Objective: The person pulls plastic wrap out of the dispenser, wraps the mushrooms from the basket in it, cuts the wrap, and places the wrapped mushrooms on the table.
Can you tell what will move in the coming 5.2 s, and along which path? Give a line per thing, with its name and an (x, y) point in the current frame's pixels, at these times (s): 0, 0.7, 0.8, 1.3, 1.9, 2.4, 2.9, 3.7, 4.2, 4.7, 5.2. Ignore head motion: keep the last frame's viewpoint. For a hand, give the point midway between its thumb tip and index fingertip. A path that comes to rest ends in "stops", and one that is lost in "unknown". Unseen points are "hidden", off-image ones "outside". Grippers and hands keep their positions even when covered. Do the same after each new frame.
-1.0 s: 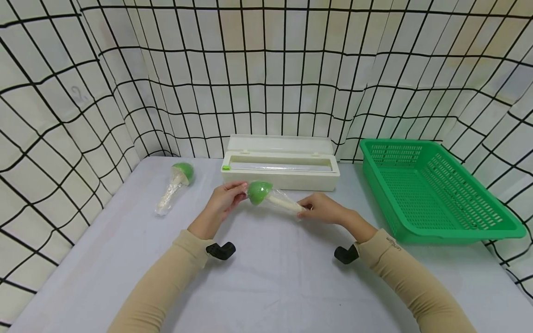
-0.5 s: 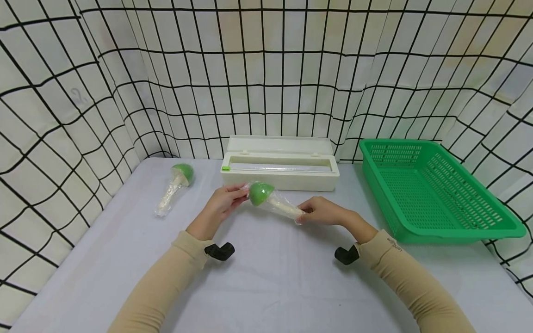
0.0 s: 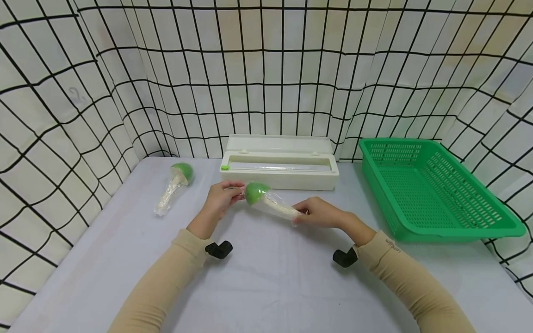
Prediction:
left hand: (235, 187) (239, 192) (239, 192) (240, 194) (240, 194) (240, 195) (241, 194) (238, 195) stops
right hand: (280, 219) (280, 217) (280, 217) (284, 216) (286, 217) (286, 217) (284, 220) (291, 218) stops

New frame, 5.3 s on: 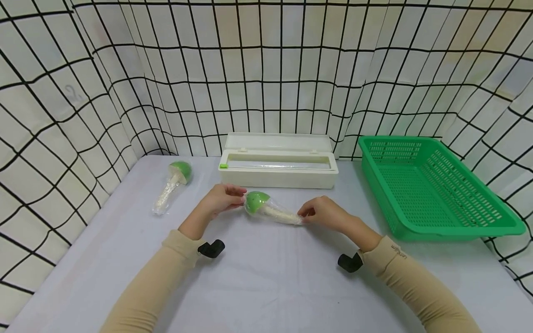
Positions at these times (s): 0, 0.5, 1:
right hand: (290, 219) (286, 230) (287, 232)

